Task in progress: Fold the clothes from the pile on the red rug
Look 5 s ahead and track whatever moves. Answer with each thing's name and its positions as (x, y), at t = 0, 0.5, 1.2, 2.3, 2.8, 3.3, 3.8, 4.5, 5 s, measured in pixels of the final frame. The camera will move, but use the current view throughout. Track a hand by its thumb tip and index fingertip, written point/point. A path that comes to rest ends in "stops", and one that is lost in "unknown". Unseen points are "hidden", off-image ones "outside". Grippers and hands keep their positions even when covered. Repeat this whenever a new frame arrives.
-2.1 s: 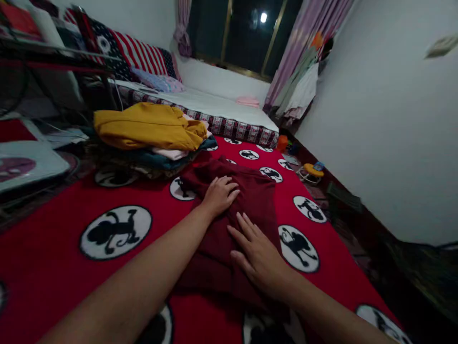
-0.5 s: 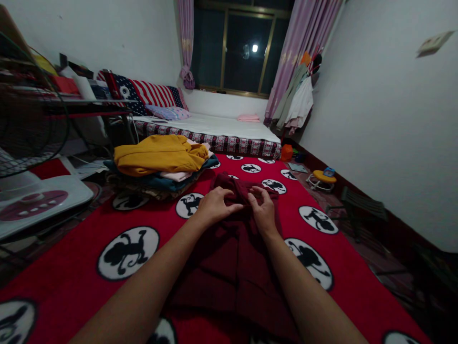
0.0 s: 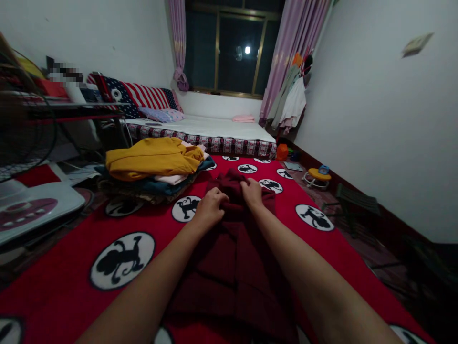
left hand: (222, 207)/(229, 202) (214, 208)/(220, 204) (211, 199)/(216, 194) (223, 197)/(220, 195) (222, 203)/(217, 197) (224, 206)/(226, 198) (212, 212)/(209, 211) (217, 204)/(216, 205) (220, 309)/(246, 267)
right hand: (242, 181)/(240, 184) (302, 195)/(300, 195) (238, 319)/(224, 315) (255, 192)/(256, 193) (252, 218)/(255, 216) (258, 233)/(261, 230) (258, 200)/(259, 197) (260, 194)/(258, 188) (258, 248)/(243, 238)

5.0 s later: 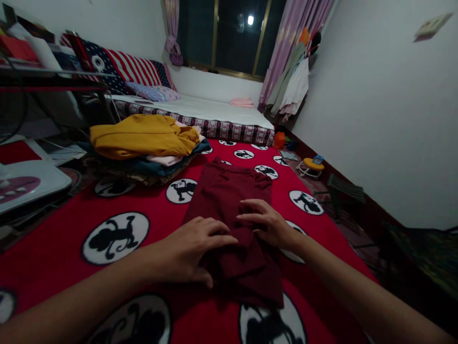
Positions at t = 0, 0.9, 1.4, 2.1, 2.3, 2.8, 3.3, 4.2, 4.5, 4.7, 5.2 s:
maroon zip-up top: (230, 222) (232, 230) (227, 228) (228, 236) (227, 235) (228, 227) (231, 225) (233, 228) (233, 225) (232, 227) (232, 222)
left hand: (214, 282)/(240, 246) (220, 219)/(222, 220) (204, 191)/(205, 194) (201, 200)/(208, 196) (196, 208)/(208, 200) (190, 211)/(204, 209) (213, 204)/(203, 212) (227, 201)/(230, 199) (227, 201)/(232, 198) (225, 209)/(233, 214) (197, 279)/(213, 263)
right hand: (252, 230)/(238, 220) (261, 197)/(257, 192) (261, 183)/(257, 183) outside outside (260, 189)/(259, 193) (256, 209)/(254, 197) (250, 192)/(246, 183) (254, 206)/(247, 199) (259, 245)/(252, 240) (257, 286)/(246, 265)

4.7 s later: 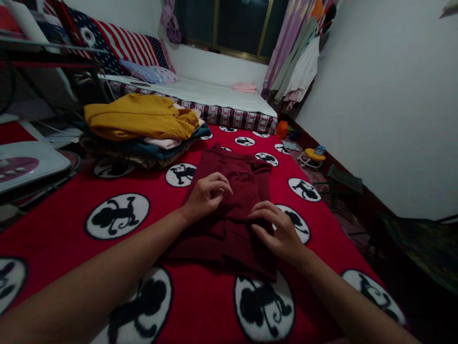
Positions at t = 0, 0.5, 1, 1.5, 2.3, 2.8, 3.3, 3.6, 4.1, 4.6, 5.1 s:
maroon zip-up top: (230, 208) (230, 204) (227, 204) (227, 207) (228, 218) (231, 223) (230, 220) (231, 217) (229, 231) (224, 229) (231, 171)
left hand: (224, 191)/(232, 196) (196, 253)/(211, 240) (189, 229)/(199, 236) (187, 240)/(185, 247) (175, 221)/(190, 224) (195, 210)/(205, 222) (242, 178)/(246, 174) (233, 177)/(238, 175) (225, 181)/(233, 179) (155, 257)/(183, 250) (209, 149)/(207, 158)
right hand: (255, 225)/(249, 221) (252, 261)/(243, 242) (253, 249)/(240, 244) (259, 274)/(244, 259) (262, 238)/(250, 236) (277, 209)/(272, 212) (264, 173)/(264, 177) (264, 175)/(266, 177) (270, 200)/(258, 190) (270, 263)/(250, 260) (261, 169)/(259, 170)

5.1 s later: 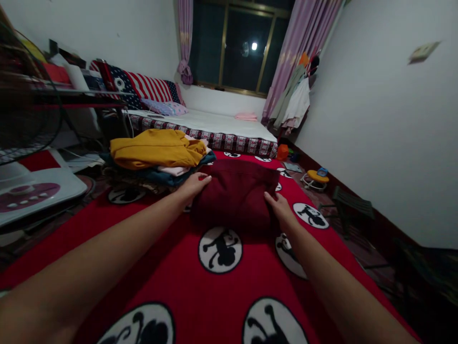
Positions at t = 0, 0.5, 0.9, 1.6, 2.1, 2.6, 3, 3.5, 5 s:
maroon zip-up top: (236, 198) (237, 210) (238, 217) (229, 217) (245, 175) (249, 206) (246, 204) (242, 204) (249, 207)
left hand: (215, 177)/(213, 185) (204, 208)/(205, 200) (223, 214)/(229, 207) (213, 193)/(205, 185) (227, 173)/(224, 159) (211, 217)/(221, 218) (226, 214)/(223, 219) (218, 211)/(215, 210) (213, 210)/(214, 208)
right hand: (265, 196)/(263, 196) (271, 212)/(272, 203) (256, 213)/(251, 200) (253, 197)/(264, 193) (273, 178)/(275, 168) (288, 225)/(281, 218) (266, 219)/(263, 223) (257, 189)/(255, 190) (249, 195)/(246, 190)

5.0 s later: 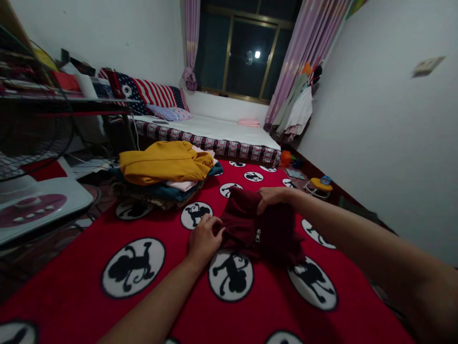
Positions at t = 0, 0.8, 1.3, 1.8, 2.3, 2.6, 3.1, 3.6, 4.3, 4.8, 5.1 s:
maroon zip-up top: (259, 226) (270, 232) (267, 224) (263, 222) (272, 222) (266, 223) (270, 226) (268, 227) (270, 226) (266, 226) (273, 226)
left hand: (222, 227)/(223, 225) (218, 221)/(219, 217) (240, 240)/(241, 226) (233, 238)/(239, 233) (260, 212)/(260, 200) (270, 216)/(259, 202) unknown
right hand: (260, 213)/(256, 206) (279, 260)/(276, 257) (292, 227)/(286, 224) (263, 197)/(258, 195) (255, 198)/(253, 198) (274, 188)/(267, 191) (289, 202)/(283, 199) (288, 210)/(290, 213) (268, 227)/(268, 228) (256, 246)/(253, 237) (270, 231)/(265, 226)

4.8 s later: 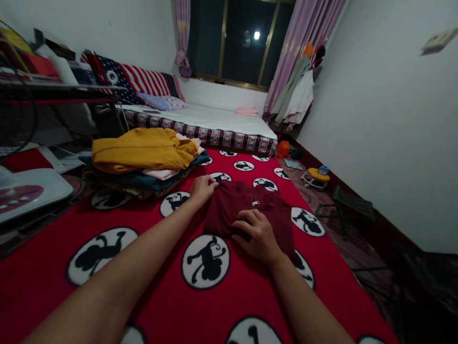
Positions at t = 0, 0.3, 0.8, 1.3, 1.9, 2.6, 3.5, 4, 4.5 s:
maroon zip-up top: (248, 215) (253, 214) (249, 214) (245, 215) (243, 213) (249, 211) (266, 164) (254, 162) (258, 164)
left hand: (218, 186)/(215, 187) (228, 189)/(230, 187) (229, 235)/(234, 212) (205, 220)/(211, 226) (212, 215)/(204, 199) (245, 238)/(254, 244) (230, 194)/(226, 185) stops
right hand: (234, 235)/(232, 226) (249, 219)/(244, 214) (263, 213)/(263, 206) (288, 242)/(278, 239) (272, 216)/(288, 208) (233, 206)/(245, 194) (266, 165)/(264, 160) (262, 172)/(257, 157) (244, 169)/(241, 166)

